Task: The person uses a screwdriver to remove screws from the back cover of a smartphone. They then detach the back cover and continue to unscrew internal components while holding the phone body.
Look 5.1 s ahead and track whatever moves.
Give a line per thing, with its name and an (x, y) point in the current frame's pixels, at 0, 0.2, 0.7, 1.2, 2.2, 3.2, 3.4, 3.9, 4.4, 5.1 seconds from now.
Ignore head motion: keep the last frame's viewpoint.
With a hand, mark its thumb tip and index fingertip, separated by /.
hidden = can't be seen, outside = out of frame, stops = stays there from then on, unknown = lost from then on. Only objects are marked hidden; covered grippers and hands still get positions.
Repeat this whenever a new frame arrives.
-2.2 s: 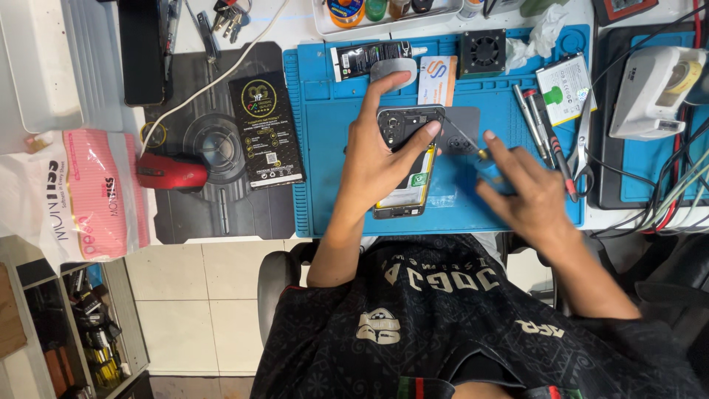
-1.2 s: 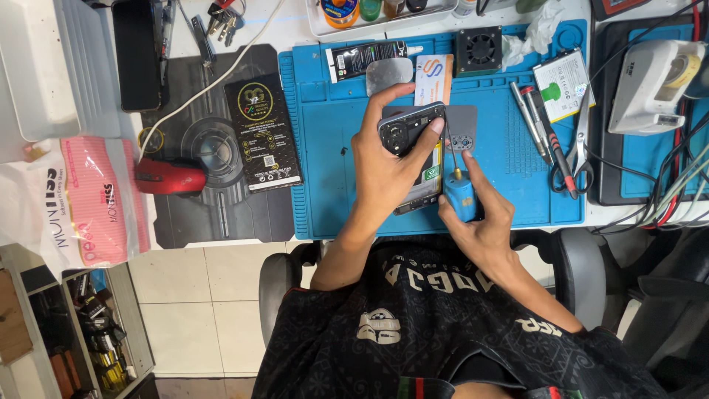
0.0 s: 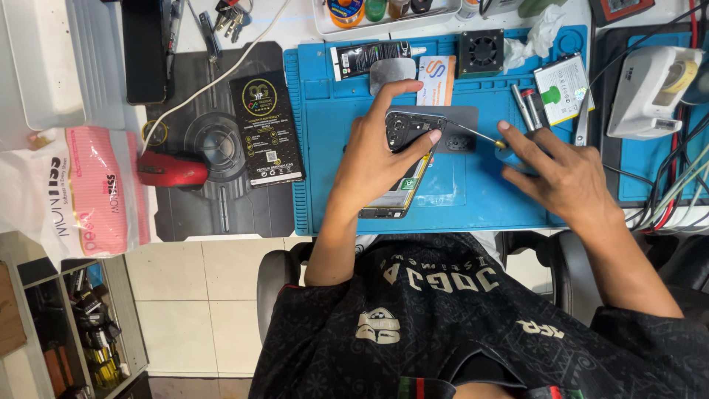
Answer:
opened smartphone with exposed battery: (401, 164) (402, 164) (403, 163) (406, 162) (410, 162) (411, 160) (411, 161) (412, 174) (416, 153) (416, 152)
blue electric screwdriver: (512, 151) (512, 148) (507, 146) (498, 158) (499, 155) (497, 159) (499, 157) (522, 140) (484, 176) (479, 179)
left hand: (440, 134)/(422, 85) (440, 136)/(424, 87) (443, 135)/(428, 86) (442, 133)/(423, 79) (443, 132)/(425, 81) (444, 125)/(427, 84) (444, 126)/(430, 91) (454, 144)/(443, 103) (443, 114)/(423, 84) (448, 117)/(421, 115)
right hand: (507, 172)/(502, 122) (510, 167)/(503, 121) (507, 166)/(499, 119) (495, 178)/(494, 128) (493, 176)/(495, 126) (490, 180)/(492, 128) (493, 177)/(494, 127) (507, 161)/(516, 109) (473, 186)/(487, 140) (465, 186)/(484, 140)

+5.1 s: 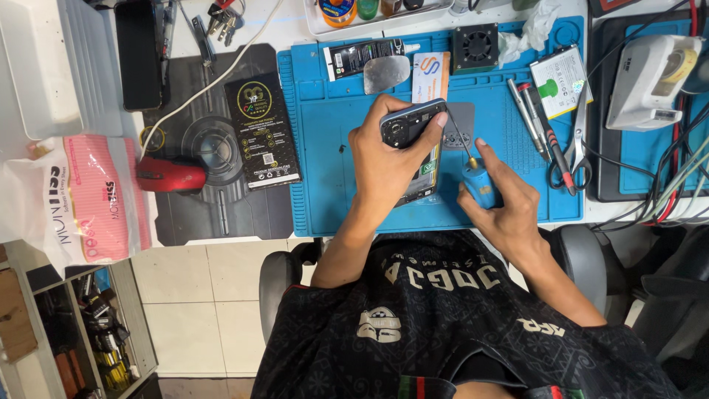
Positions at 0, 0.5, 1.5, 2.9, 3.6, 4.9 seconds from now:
opened smartphone with exposed battery: (412, 153) (408, 158) (406, 151) (407, 157) (390, 168) (382, 164)
blue electric screwdriver: (477, 178) (494, 162) (474, 178) (495, 167) (500, 162) (486, 170)
left hand: (443, 117)/(416, 116) (440, 121)/(413, 108) (428, 114)/(403, 85) (439, 122)/(416, 104) (436, 140)/(427, 111) (436, 142)/(424, 125)
right hand: (464, 186)/(481, 139) (484, 177)/(492, 127) (462, 187)/(478, 140) (484, 180)/(496, 126) (499, 184)/(490, 129) (477, 188)/(481, 133)

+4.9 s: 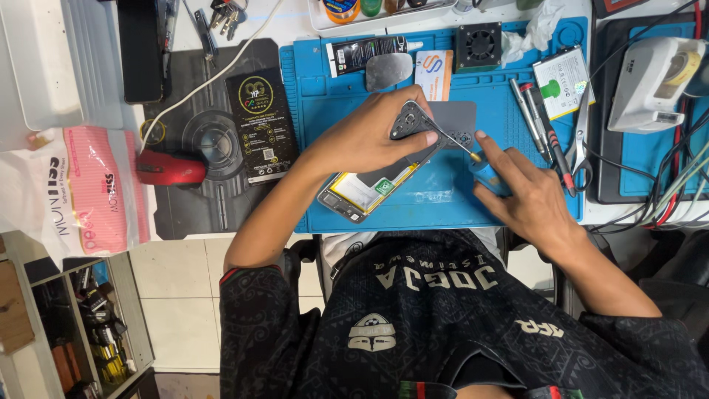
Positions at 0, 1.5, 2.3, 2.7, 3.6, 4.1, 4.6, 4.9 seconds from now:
blue electric screwdriver: (485, 170) (482, 176) (494, 178) (490, 185) stops
left hand: (436, 140)/(425, 124) (437, 145)/(430, 125) (434, 150)/(428, 126) (437, 143)/(430, 122) (440, 147)/(422, 136) (447, 151)/(436, 132) (449, 142)/(444, 126) (448, 143)/(445, 125)
right hand: (476, 187)/(481, 132) (472, 191)/(478, 138) (485, 194)/(490, 143) (481, 204)/(482, 152) (480, 200)/(484, 146) (482, 199)/(488, 145) (477, 198)/(487, 145) (476, 197)/(485, 145)

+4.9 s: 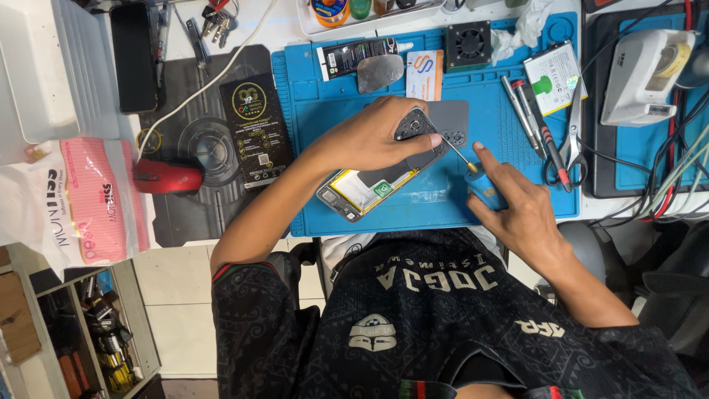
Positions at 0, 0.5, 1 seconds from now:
blue electric screwdriver: (481, 181) (480, 180) (504, 169)
left hand: (440, 144)/(437, 125) (440, 146)/(437, 127) (432, 156)/(419, 142)
right hand: (471, 196)/(478, 144) (470, 196)/(478, 143) (476, 184)/(493, 137)

